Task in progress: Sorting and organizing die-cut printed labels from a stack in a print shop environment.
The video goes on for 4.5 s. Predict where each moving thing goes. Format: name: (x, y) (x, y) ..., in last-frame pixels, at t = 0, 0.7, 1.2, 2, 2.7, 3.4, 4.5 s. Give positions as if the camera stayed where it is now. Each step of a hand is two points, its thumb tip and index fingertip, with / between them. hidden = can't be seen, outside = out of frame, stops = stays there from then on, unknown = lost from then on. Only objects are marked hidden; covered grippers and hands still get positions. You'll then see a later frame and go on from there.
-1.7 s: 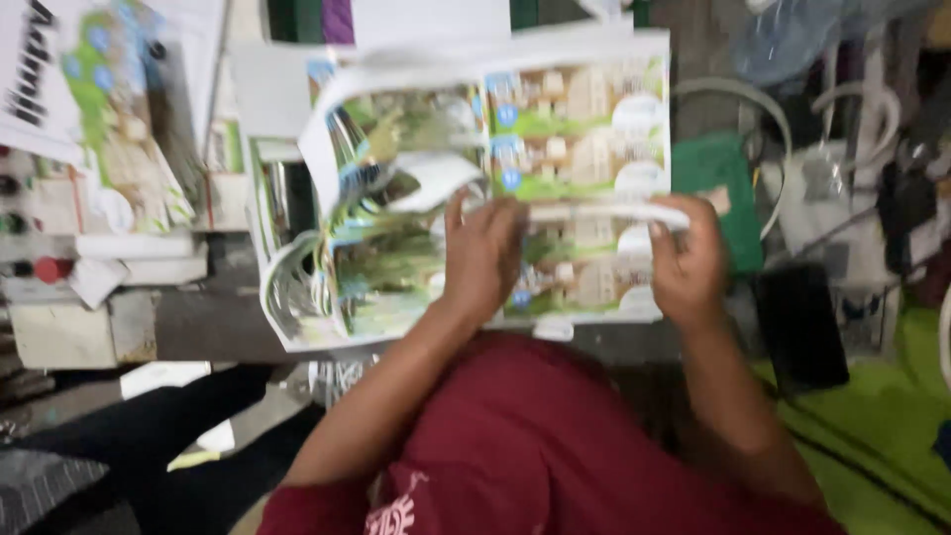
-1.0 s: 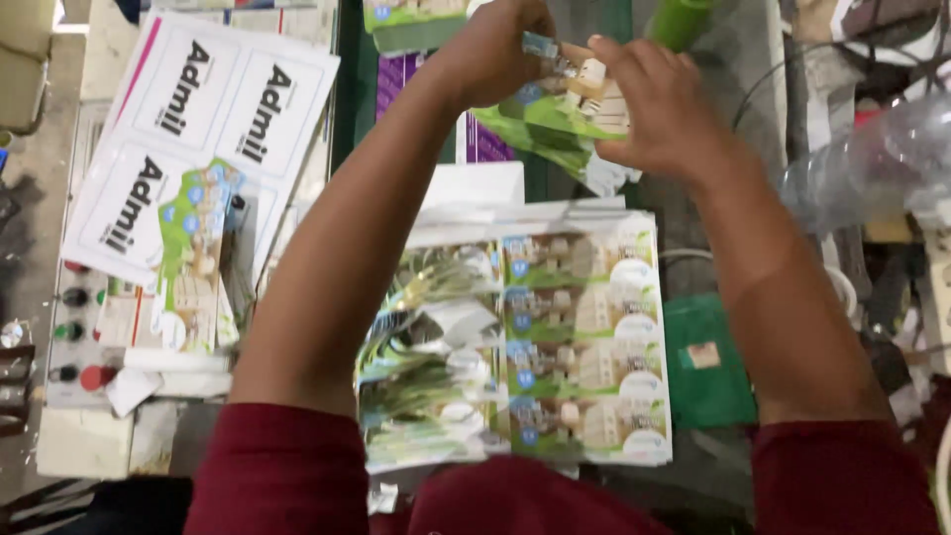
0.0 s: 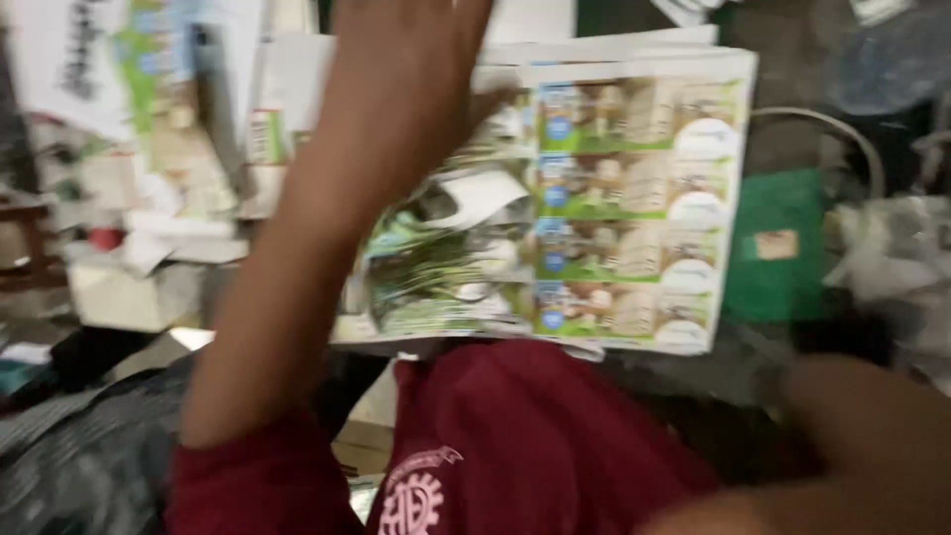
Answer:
loose green die-cut label: hidden (541, 105) (576, 52) outside outside hidden hidden
loose green die-cut label: hidden hidden hidden hidden (602, 146) outside outside
stack of die-cut printed label sheets: (532, 205) (524, 236) (552, 242) (541, 251) (534, 248) (537, 249) (527, 259)
right hand: (750, 496)/(707, 458) (727, 195)/(735, 163) (612, 63)/(673, 28) outside (625, 95)/(621, 87) outside outside

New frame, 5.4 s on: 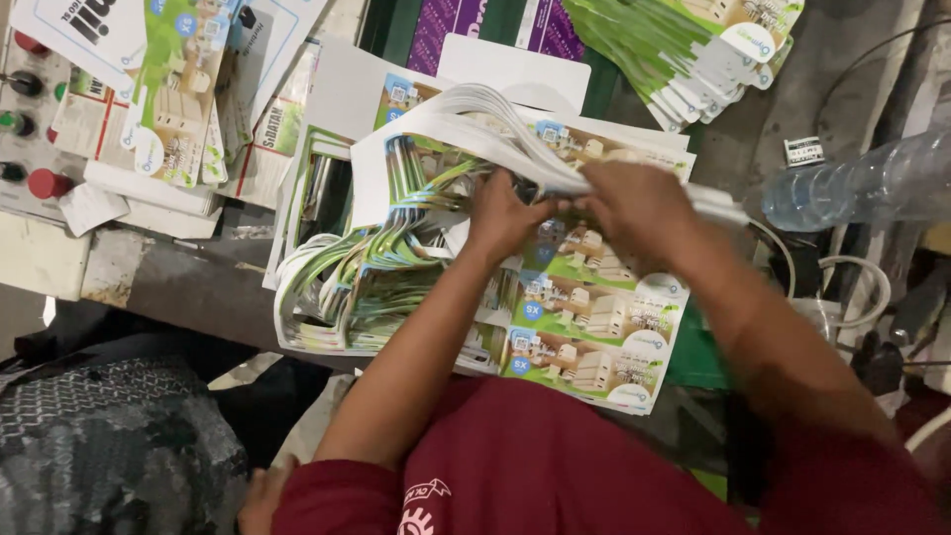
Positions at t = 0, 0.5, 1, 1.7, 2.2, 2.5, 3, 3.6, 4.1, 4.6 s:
bundle of green die-cut labels: (624, 190) (616, 213) (625, 234) (612, 231) (614, 221) (616, 211) (624, 204) (646, 214) (641, 210) (646, 222)
stack of die-cut printed label sheets: (505, 267) (511, 267) (508, 268) (508, 260) (512, 263) (519, 266) (524, 273) (534, 269) (529, 273) (528, 281)
left hand: (564, 207)/(529, 177) (557, 226)/(548, 211) (610, 232)/(550, 187) (582, 226)/(550, 198) (572, 194)/(559, 182) (555, 181)/(550, 212) (549, 192)/(548, 209) (556, 225)/(554, 213) (581, 261)/(559, 207) (568, 278)/(562, 243)
right hand: (587, 208)/(587, 186) (620, 214)/(618, 210) (605, 216)/(603, 221) (577, 259)/(599, 229) (573, 258)/(591, 214) (592, 225)/(597, 213) (608, 232)/(615, 215) (636, 230)/(628, 225) (622, 232)/(610, 204) (626, 231)/(620, 223)

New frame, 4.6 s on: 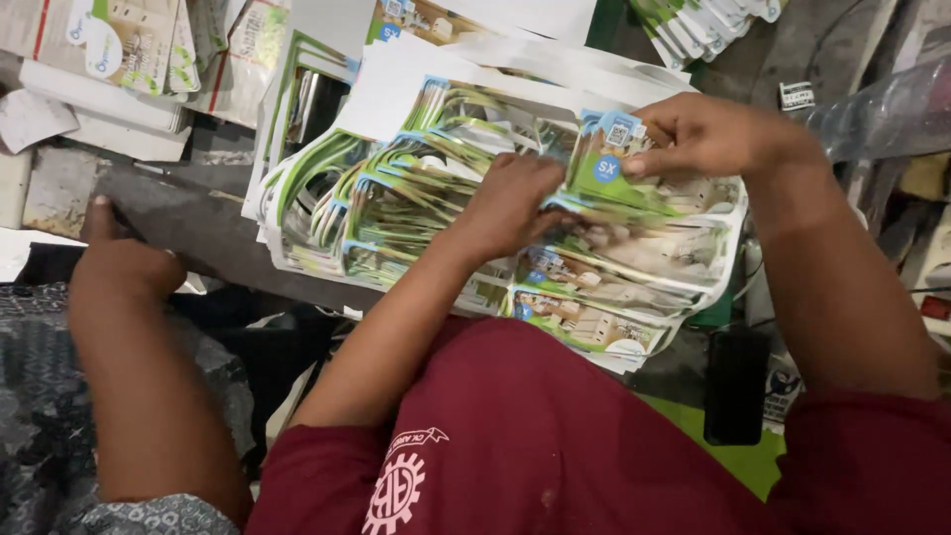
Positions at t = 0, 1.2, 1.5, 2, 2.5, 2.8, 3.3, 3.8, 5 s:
stack of die-cut printed label sheets: (528, 223) (534, 219) (534, 216) (535, 214) (526, 214) (538, 207) (527, 203) (528, 203) (537, 207)
left hand: (571, 221)/(566, 184) (576, 244)/(605, 202) (588, 213)/(600, 186) (570, 201)/(574, 154) (568, 213)/(587, 173) (574, 207)/(589, 177) (571, 207)/(587, 182) (569, 207)/(583, 162) (600, 198)/(593, 177)
right hand: (636, 172)/(627, 165) (648, 189)/(638, 186) (651, 183)/(644, 160) (629, 204)/(645, 165) (633, 190)/(627, 170) (648, 186)/(631, 171) (629, 179)/(627, 161) (635, 174)/(631, 137) (601, 195)/(640, 145)

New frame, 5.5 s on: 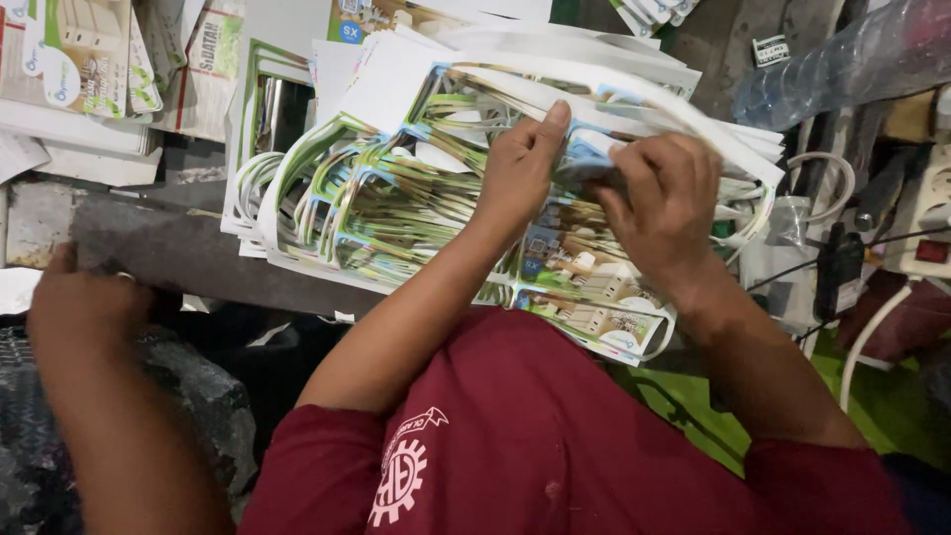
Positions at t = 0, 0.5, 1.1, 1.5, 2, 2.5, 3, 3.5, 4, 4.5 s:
bundle of green die-cut labels: (621, 163) (620, 180) (626, 182) (614, 202) (614, 197) (613, 207) (617, 203) (622, 196) (619, 201) (620, 193)
left hand: (569, 110)/(560, 159) (596, 152)/(573, 133) (586, 146)/(570, 154) (577, 132)/(568, 161) (576, 136)/(570, 144) (577, 152)/(568, 124) (587, 154)/(584, 145) (608, 161)/(590, 124) (598, 139)/(584, 154) (585, 131)/(591, 134)
right hand: (591, 180)/(618, 147) (622, 175)/(618, 176) (615, 186)/(616, 169) (614, 195)/(599, 164) (619, 197)/(603, 170) (626, 218)/(602, 190) (623, 225)/(614, 153) (637, 212)/(621, 149) (637, 220)/(626, 181) (637, 205)/(628, 197)

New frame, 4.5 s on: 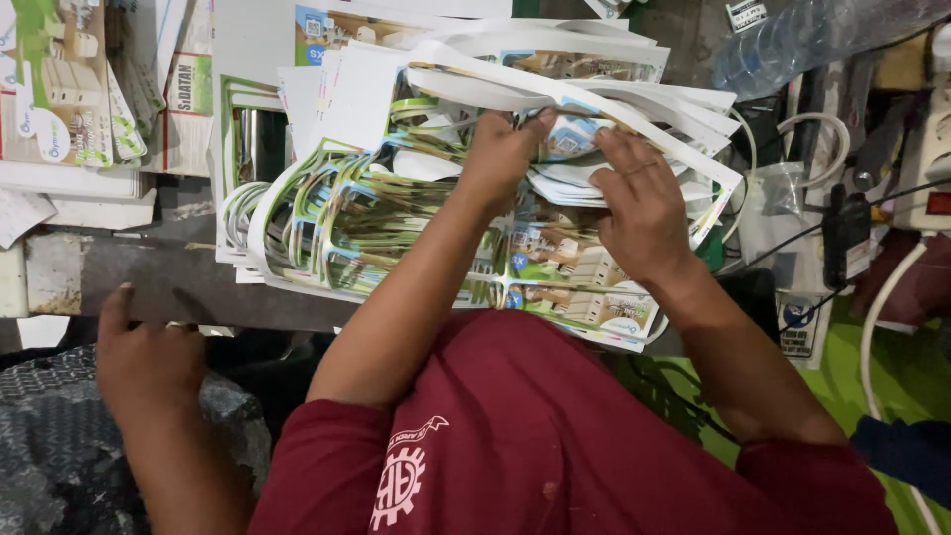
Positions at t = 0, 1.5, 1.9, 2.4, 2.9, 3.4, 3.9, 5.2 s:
bundle of green die-cut labels: (594, 178) (593, 186) (588, 173) (598, 162) (733, 97) (752, 128) (644, 149) (614, 222)
left hand: (551, 120)/(559, 122) (542, 148)/(535, 108) (541, 124)/(531, 118) (541, 134)/(530, 117) (523, 141)/(511, 114) (590, 140)/(594, 102) (614, 185)/(617, 158) (550, 225)/(561, 203)
right hand: (613, 188)/(602, 181) (609, 203)/(589, 158) (612, 187)/(589, 155) (631, 175)/(610, 153) (862, 42)/(854, 27) (824, 163)/(832, 82) (635, 198)/(652, 163) (657, 236)/(676, 207)

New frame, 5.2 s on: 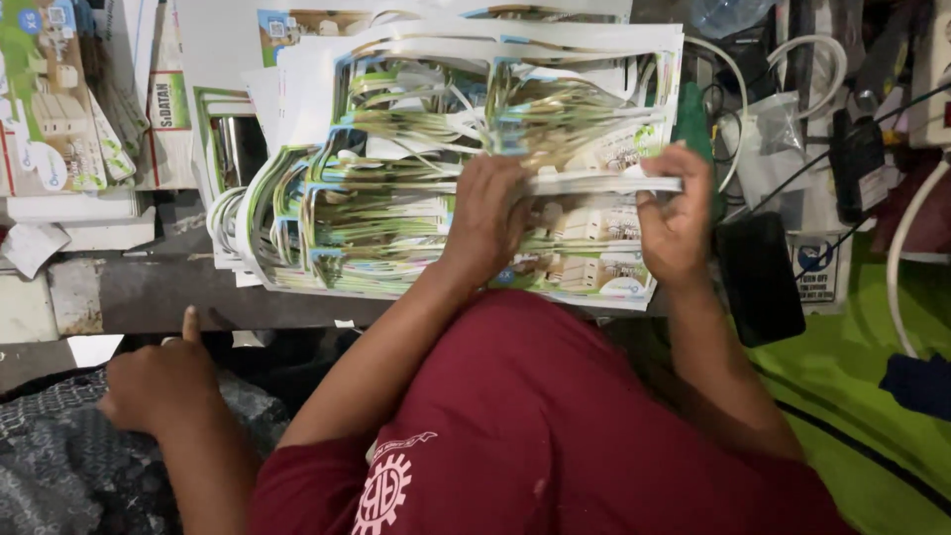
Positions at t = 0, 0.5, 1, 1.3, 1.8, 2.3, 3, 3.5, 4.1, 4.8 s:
bundle of green die-cut labels: (594, 184) (621, 114) outside outside outside hidden hidden hidden hidden hidden
stack of die-cut printed label sheets: (483, 171) (483, 171) (483, 171) (483, 171) (483, 171) (483, 171) (486, 174) (479, 169) (483, 186) (487, 196)
left hand: (529, 197)/(535, 172) (521, 112)/(535, 102) unknown
right hand: (644, 193)/(658, 159) (682, 132)/(707, 104) outside outside outside outside (680, 115)/(738, 62) (633, 155)/(645, 136) (637, 201)/(622, 162) (632, 230)/(612, 189)

